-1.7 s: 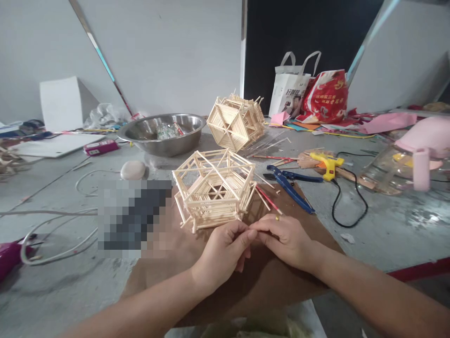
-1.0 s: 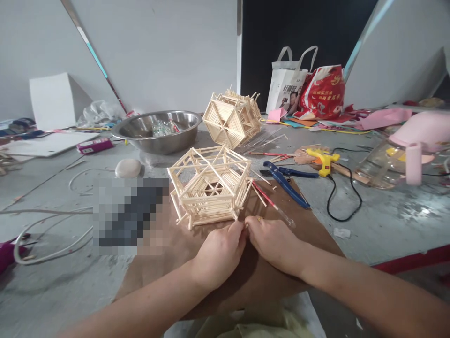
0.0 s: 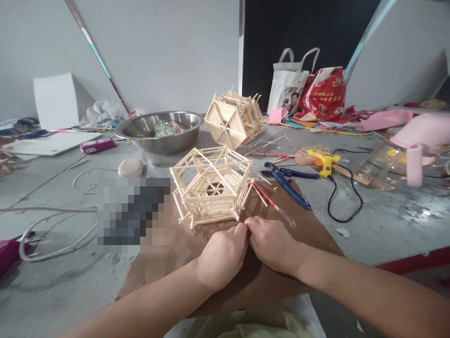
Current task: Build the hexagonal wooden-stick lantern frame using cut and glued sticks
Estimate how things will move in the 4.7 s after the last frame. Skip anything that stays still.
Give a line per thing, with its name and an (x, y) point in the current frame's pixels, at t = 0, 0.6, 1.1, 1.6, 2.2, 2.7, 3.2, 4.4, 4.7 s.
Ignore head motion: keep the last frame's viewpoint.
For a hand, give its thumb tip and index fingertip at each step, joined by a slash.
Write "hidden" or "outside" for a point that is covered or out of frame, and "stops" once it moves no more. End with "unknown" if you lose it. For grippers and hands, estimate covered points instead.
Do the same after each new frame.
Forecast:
right hand: (253, 231)/(250, 235) (253, 232)/(250, 235) (257, 235)/(253, 236) (254, 227)/(255, 231) (254, 233)/(255, 235) (254, 234)/(256, 238) (256, 232)/(260, 241) (257, 231)/(263, 239) (259, 234)/(268, 241)

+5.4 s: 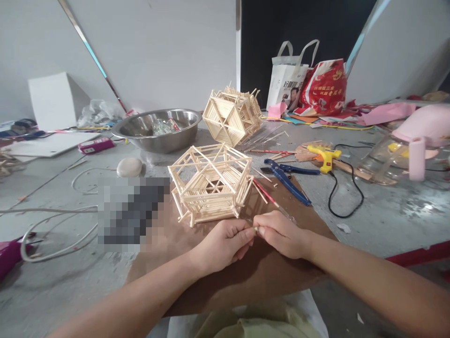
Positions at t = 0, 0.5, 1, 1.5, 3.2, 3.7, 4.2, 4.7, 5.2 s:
open hexagonal wooden-stick lantern frame: (210, 183) (210, 183) (210, 183) (210, 183) (206, 173) stops
yellow hot glue gun: (326, 157) (326, 157) (326, 157) (326, 157) (326, 157) (321, 154) (325, 146) (296, 148) (274, 183)
short wooden stick piece: (255, 229) (254, 229) (256, 234) (258, 250) (235, 214) (244, 230) (243, 221) (243, 214) (238, 222)
left hand: (256, 230)/(247, 250) (251, 232)/(243, 248) (258, 236)/(247, 255) (257, 251)/(244, 269) (229, 218)/(231, 223) (247, 233)/(251, 237) (252, 223)/(249, 233) (246, 214)/(248, 233) (247, 224)/(247, 232)
right hand: (259, 229)/(266, 239) (258, 231)/(267, 236) (262, 239)/(271, 242) (265, 254)/(274, 258) (280, 182)/(288, 183) (318, 149)/(327, 156) (319, 149)/(330, 149) (293, 161)/(286, 164) (266, 203)/(263, 206)

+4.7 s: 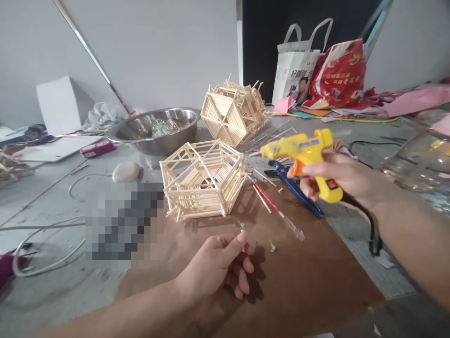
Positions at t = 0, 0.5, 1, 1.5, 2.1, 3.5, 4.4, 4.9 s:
yellow hot glue gun: (308, 158) (279, 204) (273, 205) (275, 206) (268, 213) (262, 228) stops
short wooden stick piece: (243, 230) (237, 241) (236, 241) (235, 239) (237, 241) stops
left hand: (246, 231)/(249, 253) (247, 243)/(248, 253) (240, 241)/(244, 260) (244, 243)/(250, 258) (247, 245)/(248, 258) (247, 249)/(244, 260) stops
right hand: (303, 168)/(294, 171) (270, 218)/(267, 221) (259, 215)/(266, 221) (259, 217)/(269, 227) (257, 219)/(270, 231) (264, 226)/(261, 227) (257, 227)/(259, 234) (256, 227)/(262, 233)

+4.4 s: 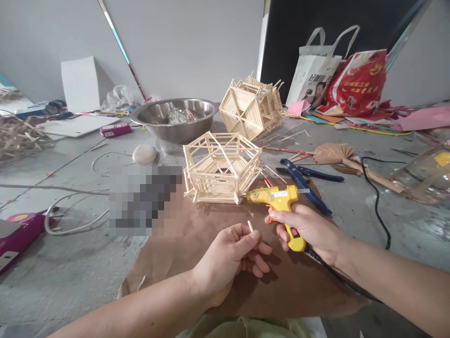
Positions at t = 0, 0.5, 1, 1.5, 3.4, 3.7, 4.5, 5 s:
yellow hot glue gun: (281, 207) (280, 206) (282, 207) (281, 208) hidden (350, 166) stops
short wooden stick piece: (250, 226) (251, 226) (251, 225) (244, 214) (240, 200) (245, 202) (244, 199) (244, 198)
left hand: (260, 232)/(258, 243) (259, 231)/(258, 243) (259, 231)/(258, 243) (250, 216)/(252, 230) (246, 206)/(246, 211) (245, 209)/(251, 211) (246, 220)/(253, 213) (218, 221)/(229, 209)

